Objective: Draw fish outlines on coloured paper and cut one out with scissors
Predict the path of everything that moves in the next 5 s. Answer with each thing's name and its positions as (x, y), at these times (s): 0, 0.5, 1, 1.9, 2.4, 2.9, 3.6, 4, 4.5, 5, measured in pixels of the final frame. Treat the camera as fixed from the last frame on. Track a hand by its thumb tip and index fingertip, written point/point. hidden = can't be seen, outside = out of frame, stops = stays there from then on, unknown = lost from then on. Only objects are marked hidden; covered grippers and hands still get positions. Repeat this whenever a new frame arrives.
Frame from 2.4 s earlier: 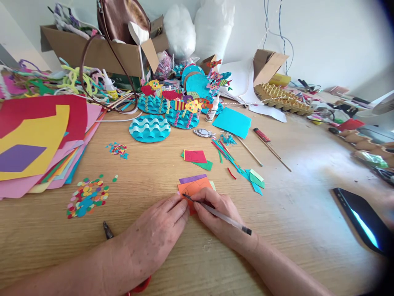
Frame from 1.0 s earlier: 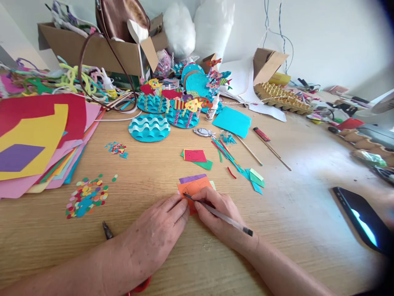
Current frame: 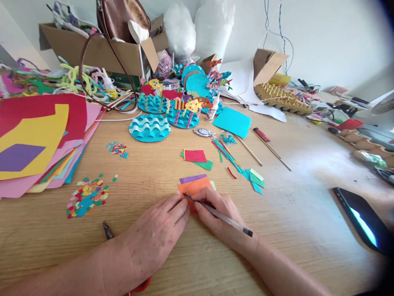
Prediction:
clear ballpoint pen: (219, 215) (219, 215) (223, 213) (225, 196) (223, 198) (222, 198) (236, 193) (235, 196) (232, 201) (224, 198)
orange paper square: (195, 192) (195, 192) (195, 192) (197, 195) (198, 195) (195, 197) (195, 171) (199, 151) (200, 157) (200, 157)
purple paper square: (193, 178) (193, 178) (193, 178) (193, 178) (193, 178) (193, 178) (193, 178) (193, 178) (196, 189) (198, 195)
left hand: (179, 220)/(188, 213) (179, 220)/(189, 213) (179, 220)/(190, 211) (181, 198)/(184, 183) (185, 194)/(185, 190) (189, 181)/(189, 183) (186, 168)/(190, 162) (191, 145)/(196, 144) (186, 196)/(199, 180) (185, 207)/(198, 193)
right hand: (197, 203)/(194, 206) (198, 204)/(194, 207) (200, 202)/(197, 204) (210, 202)/(208, 181) (208, 204)/(206, 182) (208, 202)/(205, 181) (219, 187)/(216, 177) (224, 186)/(218, 177) (218, 190)/(212, 184) (212, 195)/(208, 183)

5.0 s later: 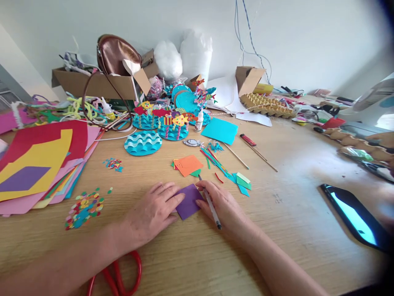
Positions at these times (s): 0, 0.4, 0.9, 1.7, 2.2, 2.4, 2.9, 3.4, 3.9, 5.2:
clear ballpoint pen: (210, 202) (222, 207) (209, 210) (206, 211) (207, 211) (208, 211) (207, 211) (210, 212) (214, 213) (207, 210)
left hand: (174, 214)/(185, 199) (171, 226)/(182, 214) (174, 233)/(181, 216) stops
right hand: (200, 200)/(195, 189) (200, 197)/(193, 201) (191, 202)/(187, 203) (190, 205)/(184, 205) (192, 204)/(186, 204) (191, 204)/(186, 204) (191, 204)/(186, 204) (193, 205)/(189, 207) (197, 208)/(192, 211) (191, 203)/(186, 204)

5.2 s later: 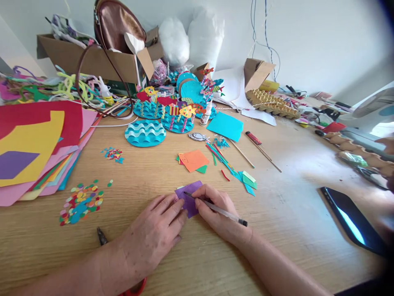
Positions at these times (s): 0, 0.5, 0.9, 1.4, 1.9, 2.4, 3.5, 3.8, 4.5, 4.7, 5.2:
clear ballpoint pen: (217, 209) (221, 211) (224, 211) (219, 208) (217, 209) (222, 210) (219, 209) (223, 210) (218, 208) (217, 208) (224, 211)
right hand: (199, 201)/(194, 202) (203, 203)/(197, 204) (205, 206)/(201, 208) (197, 200)/(196, 202) (196, 199)/(192, 201) (200, 203)/(198, 206) (198, 201)/(195, 203) (202, 204)/(200, 207) (197, 200)/(193, 201) (197, 200)/(193, 202) (203, 205)/(201, 209)

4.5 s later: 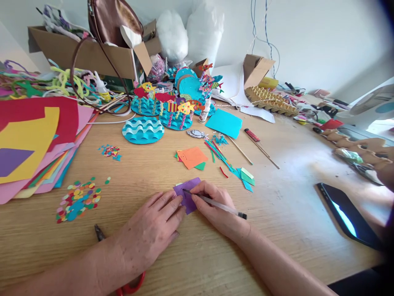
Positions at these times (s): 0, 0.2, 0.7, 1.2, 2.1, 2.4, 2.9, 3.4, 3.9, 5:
right hand: (195, 197)/(191, 197) (195, 197)/(192, 198) (201, 201)/(199, 205) (197, 199)/(194, 202) stops

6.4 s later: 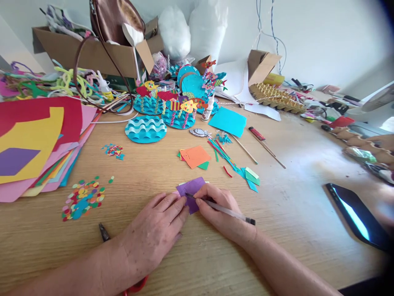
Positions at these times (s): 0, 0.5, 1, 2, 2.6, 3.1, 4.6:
clear ballpoint pen: (221, 209) (219, 209) (218, 209) (219, 210) (219, 210) (218, 210) (222, 190)
left hand: (183, 224)/(190, 209) (183, 225)/(190, 209) (183, 224)/(190, 209) (183, 224)/(191, 209) (182, 224)/(191, 209) (182, 225)/(191, 210) (171, 213)/(185, 185)
right hand: (201, 200)/(197, 204) (197, 201)/(193, 203) (196, 201)/(192, 203) (197, 201)/(193, 203) (197, 201)/(193, 204) (197, 201)/(192, 204) (210, 199)/(205, 176)

